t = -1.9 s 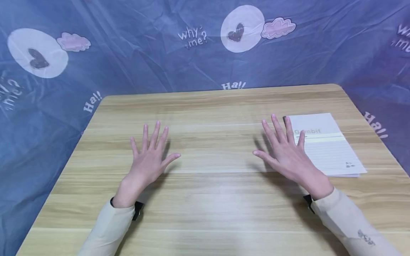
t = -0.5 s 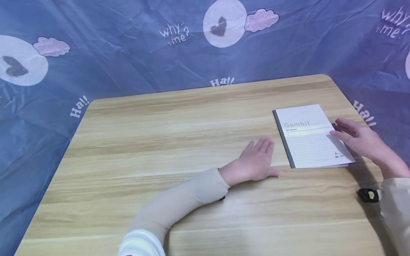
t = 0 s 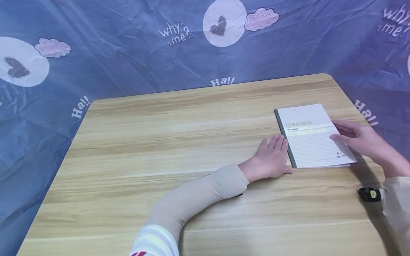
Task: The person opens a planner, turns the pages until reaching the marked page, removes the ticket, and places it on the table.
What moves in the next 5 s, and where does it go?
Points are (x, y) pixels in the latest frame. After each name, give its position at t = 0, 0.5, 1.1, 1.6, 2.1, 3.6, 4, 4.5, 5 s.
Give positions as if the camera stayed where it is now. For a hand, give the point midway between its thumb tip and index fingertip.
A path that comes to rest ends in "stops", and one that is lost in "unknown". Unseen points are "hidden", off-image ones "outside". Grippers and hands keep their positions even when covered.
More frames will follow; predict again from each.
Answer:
white Gambit notebook: (313, 136) (312, 136) (300, 136) (283, 137) (264, 139) (228, 140) stops
right hand: (337, 128) (338, 128) (326, 130) (308, 132) (289, 135) (251, 134) (247, 117) (242, 111) (241, 108)

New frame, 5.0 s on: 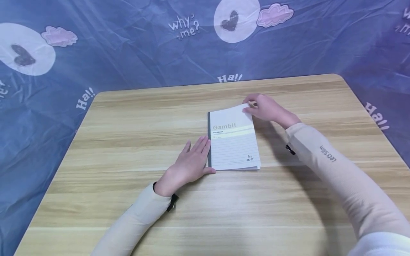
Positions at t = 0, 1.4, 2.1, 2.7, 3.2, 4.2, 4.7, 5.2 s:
white Gambit notebook: (233, 138) (217, 137) (210, 139) stops
left hand: (217, 157) (187, 122) (186, 144) stops
right hand: (249, 107) (222, 123) (244, 138) (245, 134) (239, 113) (240, 105) (235, 103) (213, 122)

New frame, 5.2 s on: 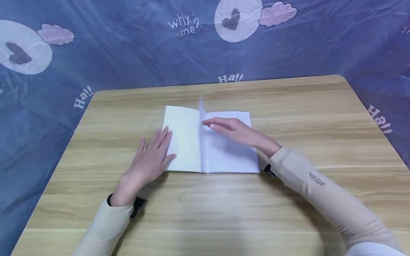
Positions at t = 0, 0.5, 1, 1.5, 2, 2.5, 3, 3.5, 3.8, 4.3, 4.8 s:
left hand: (175, 143) (154, 131) (185, 148) unknown
right hand: (211, 124) (204, 144) (204, 150) (217, 133) (239, 114) (238, 112) (246, 114) (253, 123) (251, 120) (220, 131) (202, 151)

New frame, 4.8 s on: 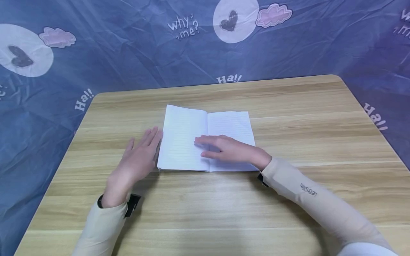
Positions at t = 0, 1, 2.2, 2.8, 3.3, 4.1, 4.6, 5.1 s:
left hand: (161, 143) (179, 155) unknown
right hand: (202, 149) (204, 149) (236, 113) (246, 109) (255, 124) (248, 122) (216, 140) (205, 155)

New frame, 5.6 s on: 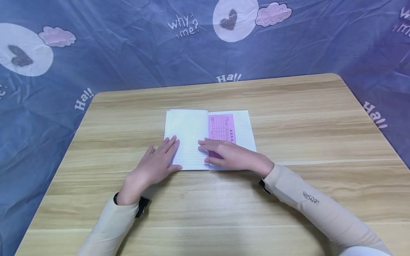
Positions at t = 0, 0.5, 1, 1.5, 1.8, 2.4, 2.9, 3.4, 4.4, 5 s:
pink paper ticket: (222, 134) (222, 134) (222, 134) (223, 137) (223, 136) (231, 134) (263, 129) (276, 130) stops
right hand: (205, 156) (212, 142) (243, 111) (240, 113) (237, 119) (246, 117) (276, 113) (288, 115) (267, 145) (254, 166)

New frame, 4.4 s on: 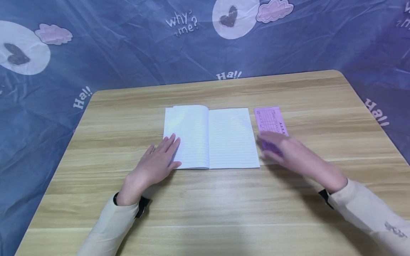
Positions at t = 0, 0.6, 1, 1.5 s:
left hand: (181, 151) (178, 141) (174, 136) unknown
right hand: (266, 144) (254, 166) (254, 166) unknown

